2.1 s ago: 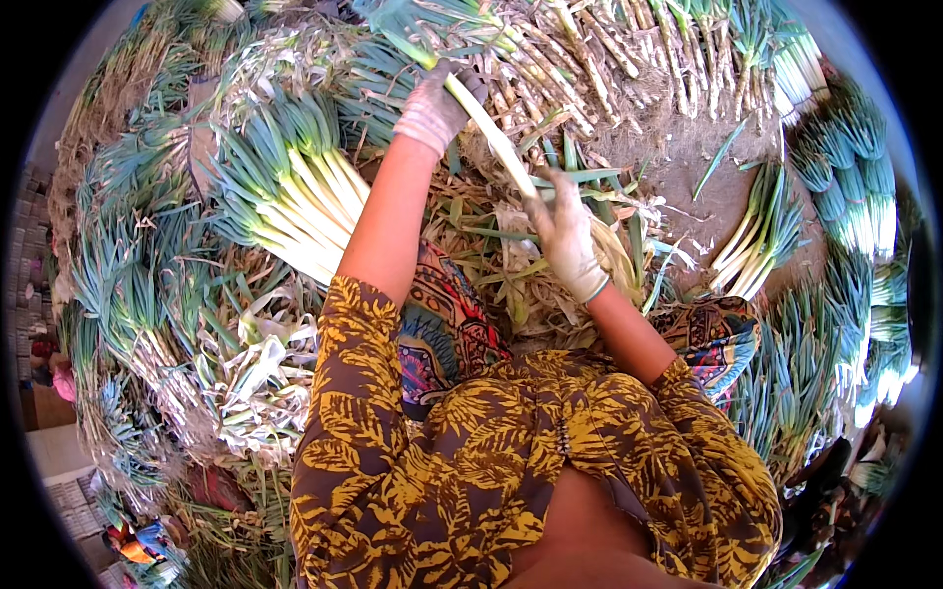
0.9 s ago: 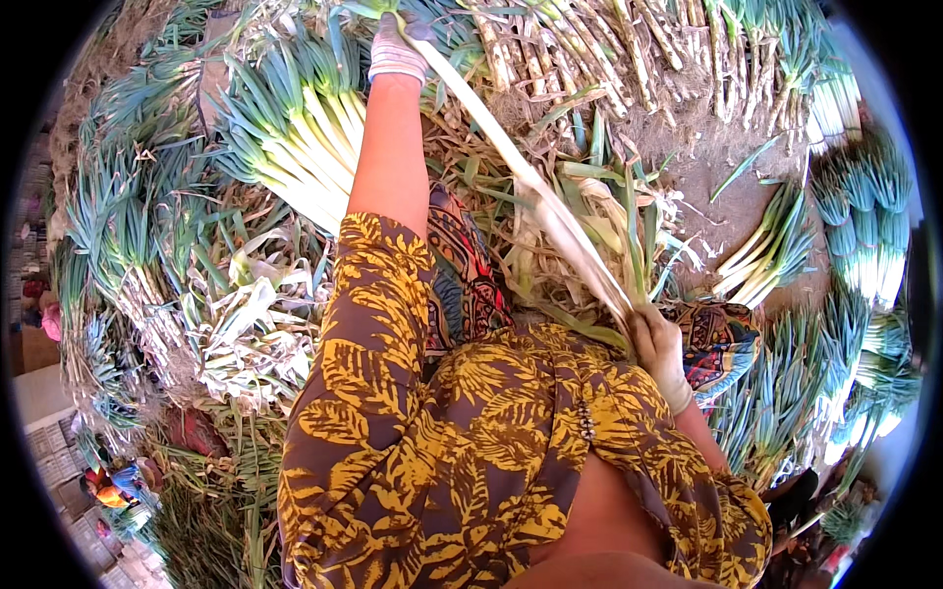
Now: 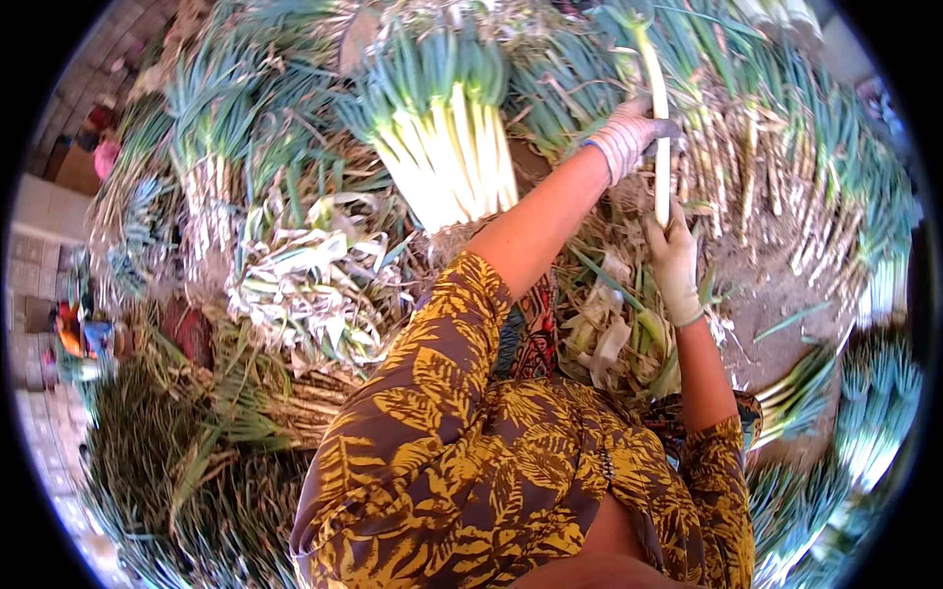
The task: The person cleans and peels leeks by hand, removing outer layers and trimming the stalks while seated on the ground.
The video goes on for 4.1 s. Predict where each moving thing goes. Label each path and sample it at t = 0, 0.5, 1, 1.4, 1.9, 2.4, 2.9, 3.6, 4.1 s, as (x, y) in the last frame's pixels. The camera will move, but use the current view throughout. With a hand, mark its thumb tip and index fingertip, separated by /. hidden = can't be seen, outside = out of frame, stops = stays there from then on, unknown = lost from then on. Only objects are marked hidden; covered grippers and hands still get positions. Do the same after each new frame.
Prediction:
leek with long white stalk: (656, 85) (695, 95) (722, 226) (503, 69) (404, 142) (369, 50) (400, 125) (408, 130) (414, 136)
left hand: (679, 127)/(673, 108) (684, 196)/(687, 164) (665, 242)/(681, 217) (572, 42)/(579, 15) (442, 153)/(435, 151) (379, 78)/(370, 69) (439, 130)/(435, 135) (449, 154)/(428, 155) (454, 174)/(424, 157)
right hand: (647, 227)/(655, 210) (779, 161)/(800, 143) (810, 262)/(808, 263) (801, 271)/(797, 277) (790, 283)/(786, 286) (779, 274)/(776, 280) stops

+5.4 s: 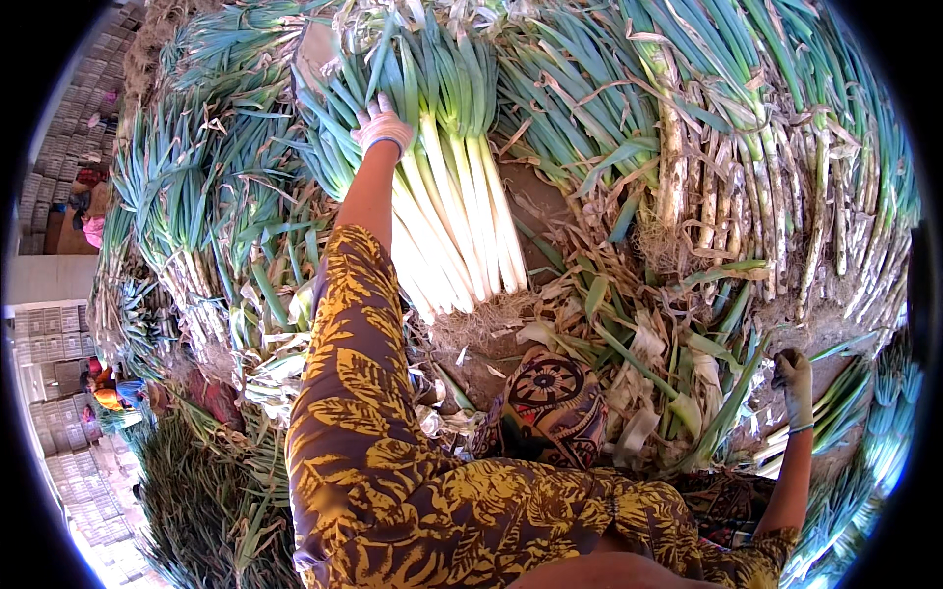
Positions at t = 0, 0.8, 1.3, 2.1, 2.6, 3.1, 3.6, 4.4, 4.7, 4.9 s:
slender leek: hidden (807, 161) (764, 267) (776, 272) (770, 292) (697, 194) (747, 239) (766, 271) (691, 207) (675, 204)
left hand: (400, 118)/(382, 94) (743, 289)/(741, 245) (766, 204)/(769, 216) (809, 223)/(811, 233) (803, 226)/(801, 229) (720, 84)/(749, 144) (789, 170)/(772, 166) (818, 248)/(808, 244) (746, 111)/(756, 151) (664, 49)/(690, 101)
right hand: (778, 354)/(778, 357) (791, 255)/(810, 252) (673, 441)/(708, 422) (682, 418)/(703, 404) (785, 304)/(796, 290) (688, 409)/(692, 392) (742, 303)/(743, 283) (761, 292)/(746, 275) (681, 351)/(676, 347) (680, 407)/(684, 405)

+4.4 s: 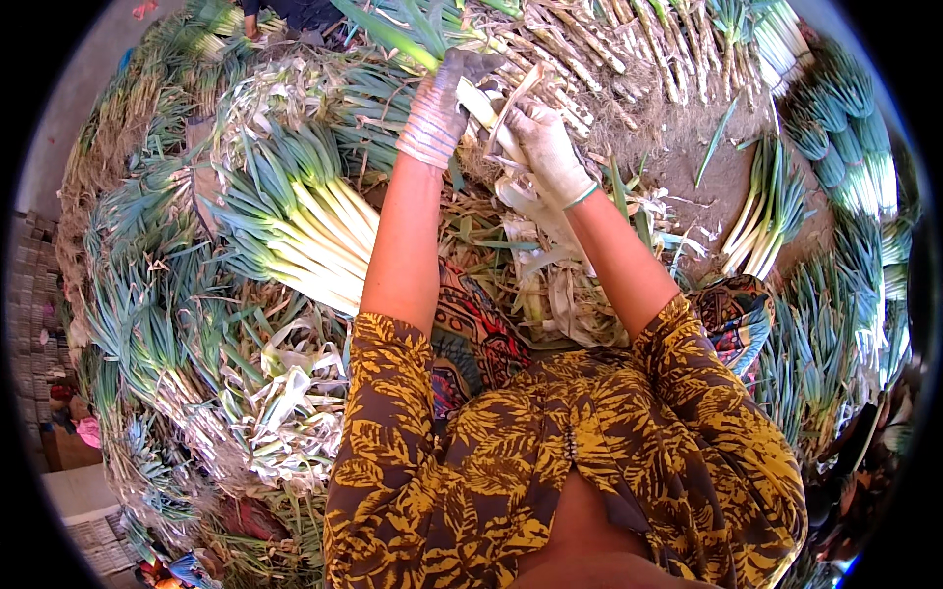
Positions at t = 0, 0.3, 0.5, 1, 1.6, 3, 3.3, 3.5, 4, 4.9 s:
slender leek: (471, 97) (415, 111) (415, 119) (426, 137) (435, 134) (441, 115) (443, 116) (430, 113) (432, 111) (488, 107)
left hand: (451, 53)/(476, 59) (363, 50)/(401, 55) (325, 61)/(361, 67) (341, 77)/(368, 86) (335, 82)/(370, 85) (365, 65)/(413, 62) (359, 58)/(408, 61) (346, 68)/(397, 67) (338, 73)/(390, 70) (441, 41)/(493, 48)
right hand: (499, 113)/(486, 115) (534, 214)/(532, 216) (596, 270)/(601, 267) (538, 226)/(538, 208) (563, 244)/(560, 219) (512, 160)/(517, 179) (509, 206)/(508, 207) (511, 211)/(513, 196) (510, 173)/(508, 179) (482, 87)/(492, 79)

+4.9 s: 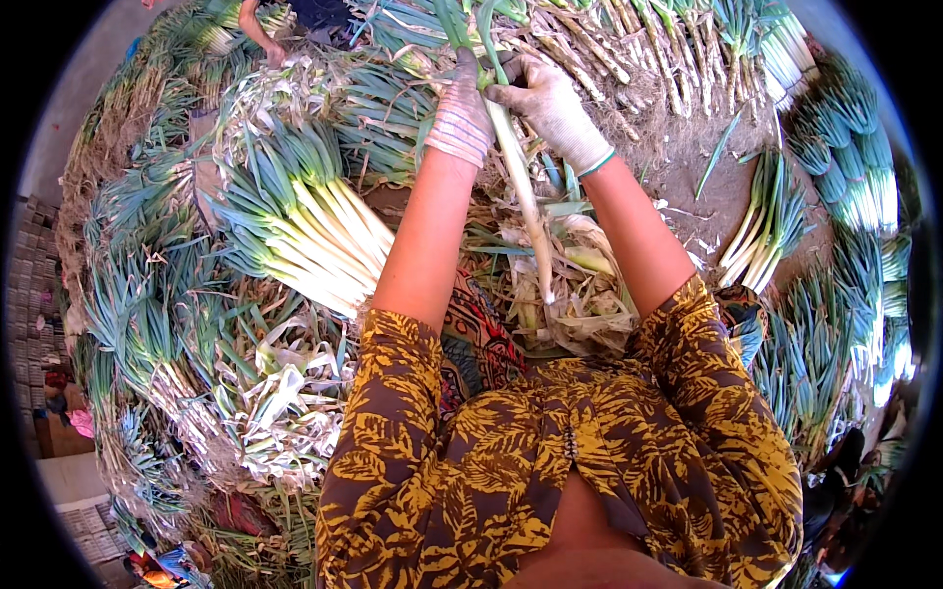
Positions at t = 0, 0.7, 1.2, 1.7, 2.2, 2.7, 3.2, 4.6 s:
slender leek: (497, 115) (403, 125) (389, 135) (403, 147) (419, 132) outside (605, 7) hidden
left hand: (451, 46)/(503, 55) (316, 83)/(353, 83) (290, 97)/(327, 93) (296, 97)/(335, 95) (326, 82)/(361, 78) (425, 60)/(431, 56) (475, 103)/(464, 92) (533, 81)/(538, 78)
right hand: (491, 94)/(501, 86) (600, 266)/(607, 253) (601, 259)/(603, 243) (563, 248)/(564, 241) (581, 266)/(580, 238) (583, 100)/(588, 71) (617, 57)/(626, 50) (555, 120)/(562, 113)

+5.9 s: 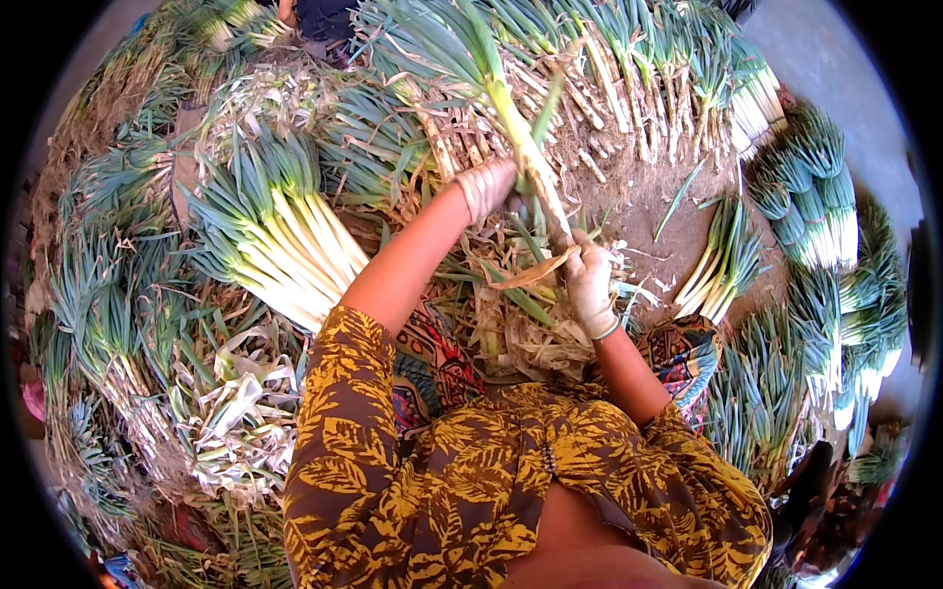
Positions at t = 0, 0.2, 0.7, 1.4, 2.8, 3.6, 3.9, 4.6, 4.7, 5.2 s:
thick leek with roots: (510, 115) (519, 97) (497, 121) (489, 104) (441, 159) (413, 159) (421, 163) (580, 22) (602, 40) (604, 75)
left hand: (533, 165)/(532, 180) (547, 244)/(536, 242) (476, 81)/(499, 89) (440, 127)/(463, 105) (409, 105)/(417, 108) (376, 107)/(394, 114) (369, 99)/(391, 107) (497, 110)/(496, 97) (498, 114)/(496, 103) (467, 114)/(463, 109)
right hand: (567, 243)/(560, 235) (566, 215)/(556, 209) (558, 255)/(540, 246) (541, 232)/(532, 235) (510, 242)/(501, 255) (631, 321)/(620, 325) (568, 251)/(576, 237) (611, 104)/(618, 95) (622, 99)/(631, 92) (560, 106)/(568, 100)

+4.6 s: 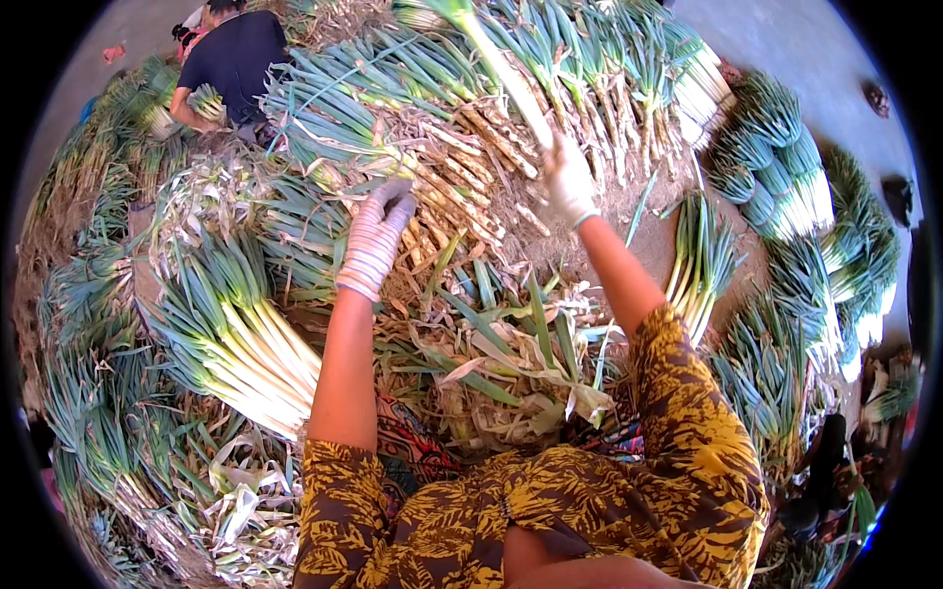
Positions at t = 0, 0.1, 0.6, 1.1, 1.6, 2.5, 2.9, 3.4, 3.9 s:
thick leek with roots: (495, 62) (528, 73) (537, 112) stops
leek with broad green leaves: hidden hidden (470, 110) (409, 174) (431, 225) (499, 173) (420, 267) (379, 254) (336, 253)
left hand: (412, 199)/(410, 182) (415, 203)/(412, 188) (384, 208)/(381, 200) (371, 218)/(365, 212) (409, 196)/(407, 199) (416, 224)/(420, 219) (387, 207)/(397, 196) (340, 195)/(347, 187) (281, 197)/(308, 193)
right hand: (545, 150)/(552, 136) (559, 135)/(569, 124) (494, 158)/(501, 148) (452, 232)/(457, 224) (476, 338)/(483, 317) (514, 310)/(525, 291) (426, 269)/(443, 243) (415, 295)/(424, 279) (490, 341)/(487, 318)

